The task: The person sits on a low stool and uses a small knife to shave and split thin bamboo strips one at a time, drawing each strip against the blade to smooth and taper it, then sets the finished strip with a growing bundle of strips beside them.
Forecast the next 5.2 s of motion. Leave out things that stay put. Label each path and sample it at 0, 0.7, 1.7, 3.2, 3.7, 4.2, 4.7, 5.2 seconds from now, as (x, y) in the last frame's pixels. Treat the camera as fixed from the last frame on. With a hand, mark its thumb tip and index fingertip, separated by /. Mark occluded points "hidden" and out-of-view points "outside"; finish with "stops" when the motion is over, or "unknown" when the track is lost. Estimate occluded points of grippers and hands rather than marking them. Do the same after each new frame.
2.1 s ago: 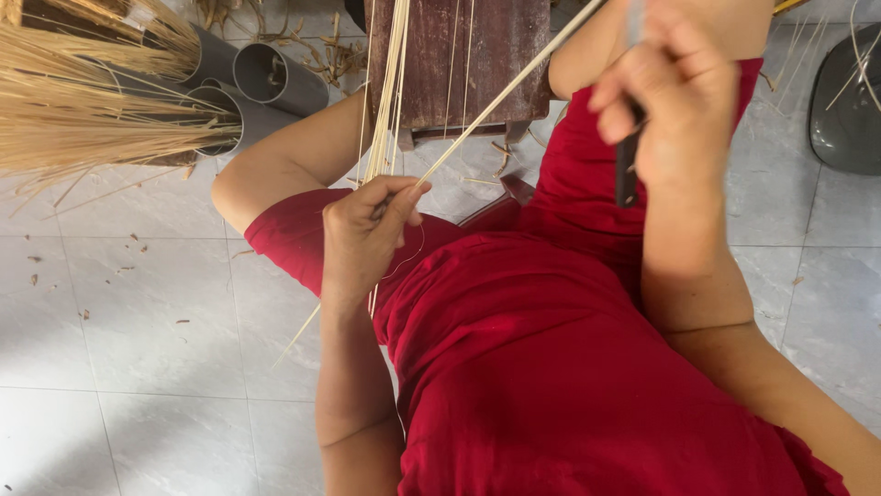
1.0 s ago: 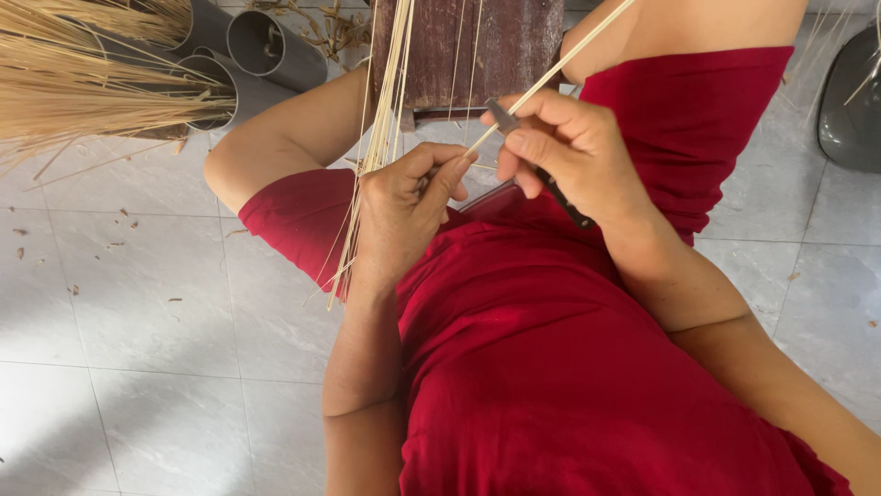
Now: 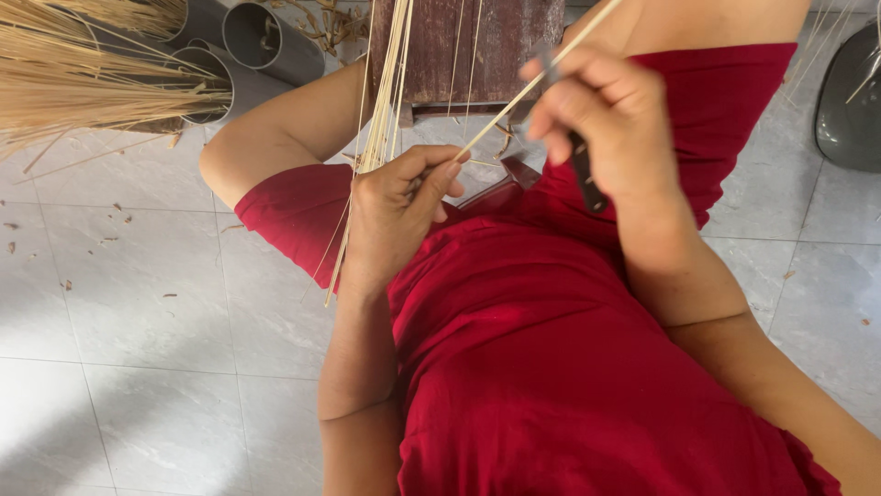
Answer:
small black-handled knife: (571, 135) (587, 113) (499, 163) outside stops
thin bamboo strip: (523, 94) (512, 103) (466, 56) outside outside outside outside outside
left hand: (451, 167)/(459, 150) (396, 191)/(405, 182) (376, 138)/(385, 114) outside outside outside outside outside
right hand: (554, 85)/(535, 74) (577, 67)/(561, 57) (478, 148)/(457, 121) unknown

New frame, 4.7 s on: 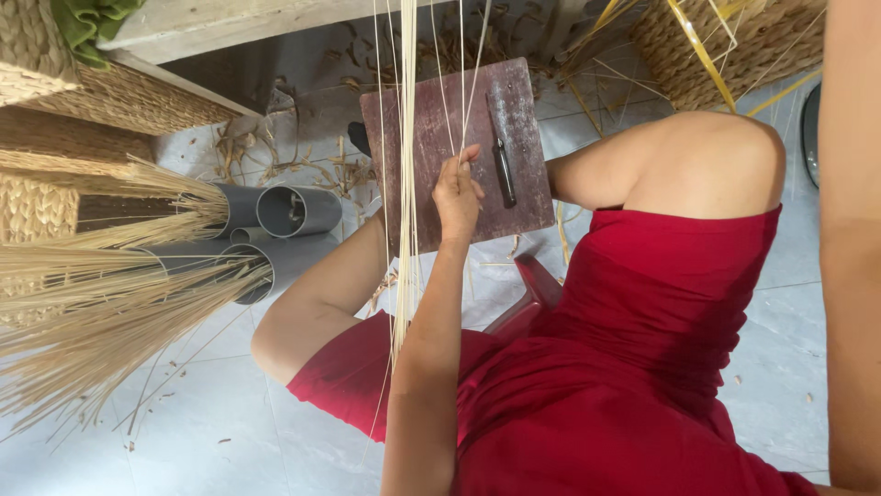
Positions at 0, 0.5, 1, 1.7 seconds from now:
yellow-handled scissors: hidden (671, 99) (671, 91) (713, 89)
thin bamboo strip: (476, 76) (494, 95) (497, 131) (500, 128)
left hand: (466, 152)/(478, 139) (480, 154)/(482, 136) (489, 203)/(515, 205) (473, 222)/(492, 212)
right hand: (659, 6)/(667, 23) (644, 97)/(648, 67) (634, 78)/(640, 71) (653, 66)/(663, 67)

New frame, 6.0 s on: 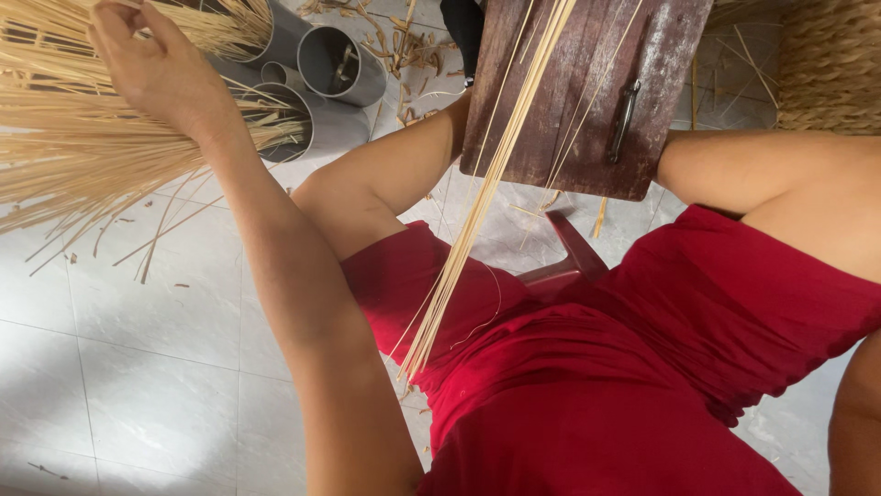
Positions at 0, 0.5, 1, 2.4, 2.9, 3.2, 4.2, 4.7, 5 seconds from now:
small black-handled knife: (629, 96) (629, 96) (629, 96) (629, 96) (629, 96) (629, 96) (660, 187) (652, 419) (619, 385)
thin bamboo strip: (505, 80) (505, 80) (505, 80) (505, 80) (505, 80) (505, 80) (446, 199) (541, 229) (607, 250)
left hand: outside outside outside (310, 83)/(312, 68) (390, 106)/(401, 97) (485, 145)/(492, 142) (492, 132)/(505, 124) unknown

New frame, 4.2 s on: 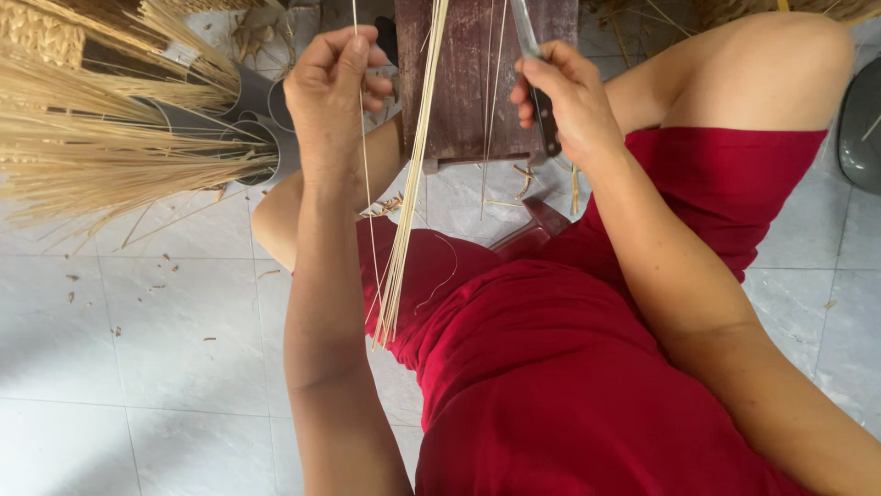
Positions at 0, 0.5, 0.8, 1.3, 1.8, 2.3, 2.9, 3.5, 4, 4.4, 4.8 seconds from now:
small black-handled knife: (537, 76) (536, 226) (506, 209) (529, 179) (533, 188) (558, 176) (686, 135) (536, 206) (603, 160) (717, 137) (567, 220)
thin bamboo strip: (362, 124) (430, 117) (478, 112) (497, 150) (499, 162) (518, 157) (548, 155) (525, 141) (537, 157) (540, 172) (518, 163)
right hand: (530, 64)/(524, 66) (533, 219)/(493, 206) (503, 213)/(467, 151) (517, 169)/(491, 135) (528, 174)/(494, 149) (555, 159)/(530, 140) (702, 101)/(683, 92) (538, 195)/(512, 162) (600, 144)/(578, 125) (726, 97)/(714, 117) (566, 194)/(544, 164)

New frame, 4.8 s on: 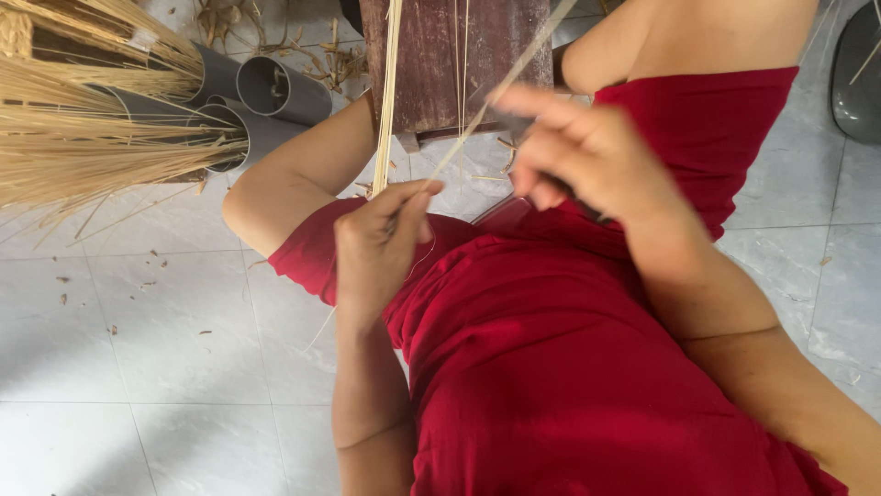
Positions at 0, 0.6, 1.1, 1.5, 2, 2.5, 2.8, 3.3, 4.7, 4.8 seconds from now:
small black-handled knife: (551, 172) (510, 153) (514, 157) (563, 138) (528, 146) (706, 53) (771, 27) (790, 12) (680, 70) (708, 56)
thin bamboo strip: (489, 107) (503, 112) (520, 104) (512, 112) (508, 112) (508, 111) (482, 110) (439, 111) (417, 146) (452, 124)
left hand: (420, 198)/(429, 184) (437, 191)/(446, 180) (449, 178)/(458, 169) (446, 184)/(452, 176) (440, 189)/(446, 178) (398, 203)/(403, 191) (329, 207)/(332, 198) (246, 218)/(252, 214) (277, 205)/(307, 195) (246, 214)/(277, 202)
right hand: (546, 138)/(518, 102) (510, 148)/(484, 128) (516, 148)/(488, 126) (547, 106)/(524, 88) (526, 122)/(501, 105) outside/(701, 25) outside/(779, 25) outside/(795, 16) (707, 10)/(699, 27) outside/(729, 22)

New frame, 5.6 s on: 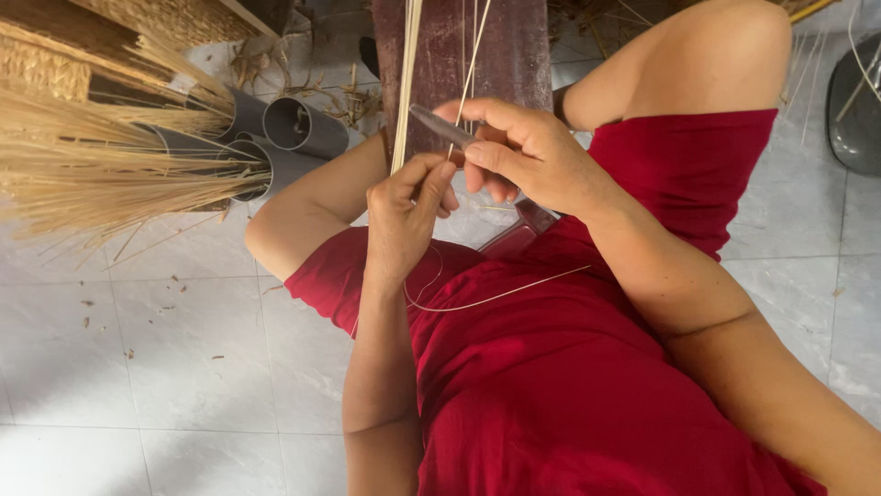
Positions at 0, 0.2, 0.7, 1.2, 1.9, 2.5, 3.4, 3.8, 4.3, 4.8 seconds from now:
small black-handled knife: (482, 152) (535, 111) (694, 54) (674, 35) (666, 15) (688, 8) (675, 30) (667, 42) (663, 48) (541, 162)
thin bamboo strip: (463, 103) (482, 111) (441, 115) (316, 43) (472, 6) (463, 84) stops
thin bamboo strip: hidden hidden hidden hidden hidden hidden (394, 58) (365, 64) (318, 97) (497, 125)
left hand: (445, 161)/(456, 154) (436, 198)/(447, 186) (325, 234)/(344, 231) (341, 79)/(349, 62) outside outside (384, 108)/(384, 111) (360, 102)/(365, 102) (313, 144)/(322, 135) (415, 233)/(426, 227)
right hand: (474, 143)/(445, 107) (521, 96)/(498, 77) outside/(696, 19) outside outside outside outside outside outside/(657, 20) (531, 148)/(504, 108)

